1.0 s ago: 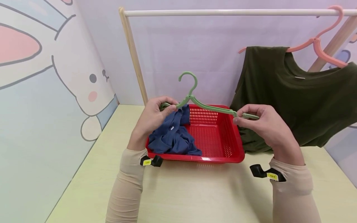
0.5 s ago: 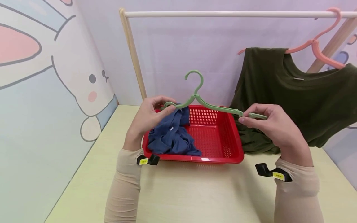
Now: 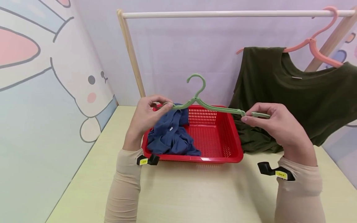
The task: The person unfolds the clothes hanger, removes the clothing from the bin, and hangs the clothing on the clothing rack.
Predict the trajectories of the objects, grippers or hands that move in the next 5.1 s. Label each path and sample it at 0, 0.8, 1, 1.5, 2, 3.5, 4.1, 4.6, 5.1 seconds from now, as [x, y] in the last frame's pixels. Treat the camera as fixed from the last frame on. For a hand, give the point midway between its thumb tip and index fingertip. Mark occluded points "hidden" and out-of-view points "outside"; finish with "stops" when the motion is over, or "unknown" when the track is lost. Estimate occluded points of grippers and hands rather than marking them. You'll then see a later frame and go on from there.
green folding hanger: [196, 99] [213, 85] [214, 84] [218, 83] [218, 85] [213, 86] [212, 85] [211, 87] [211, 89]
left hand: [172, 105] [158, 96] [159, 97] [160, 102] [165, 112] [164, 108] stops
right hand: [247, 119] [262, 115] [263, 115] [268, 114] [268, 115] [263, 115] [260, 115] [258, 110] [271, 103]

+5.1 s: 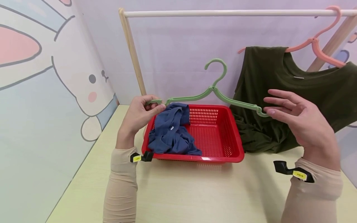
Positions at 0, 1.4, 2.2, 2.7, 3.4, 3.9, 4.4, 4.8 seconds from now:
green folding hanger: [213, 89] [231, 109] [231, 114] [232, 115] [249, 110] [251, 108] [254, 107] [255, 106]
left hand: [163, 107] [177, 116] [180, 118] [181, 118] [178, 114] [177, 114] [177, 116] [177, 120]
right hand: [273, 103] [238, 111] [232, 114] [234, 114] [252, 108] [254, 107] stops

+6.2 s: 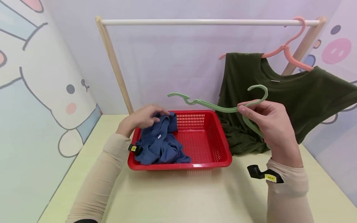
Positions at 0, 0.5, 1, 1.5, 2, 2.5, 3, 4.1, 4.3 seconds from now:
green folding hanger: [240, 108] [240, 108] [242, 108] [247, 105] [248, 105] [241, 107] [236, 105] [229, 105] [228, 106]
blue shirt: [160, 142] [160, 143] [162, 139] [166, 133] [165, 129] [158, 138] stops
left hand: [164, 118] [163, 122] [161, 110] [161, 92] [155, 81] [150, 105] [151, 109] stops
right hand: [242, 108] [242, 108] [245, 107] [249, 105] [250, 105] [245, 106] [239, 105] [232, 105] [231, 105]

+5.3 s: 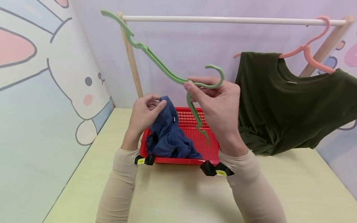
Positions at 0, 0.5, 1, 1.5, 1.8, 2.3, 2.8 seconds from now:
green folding hanger: [188, 83] [175, 79] [174, 86] [168, 96] [163, 103] [165, 106] [176, 96]
blue shirt: [168, 134] [167, 134] [164, 131] [161, 127] [162, 126] [163, 127] [172, 129]
left hand: [165, 101] [166, 102] [157, 95] [141, 87] [137, 86] stops
right hand: [189, 80] [175, 76] [173, 83] [167, 93] [162, 102] [164, 108] [174, 97]

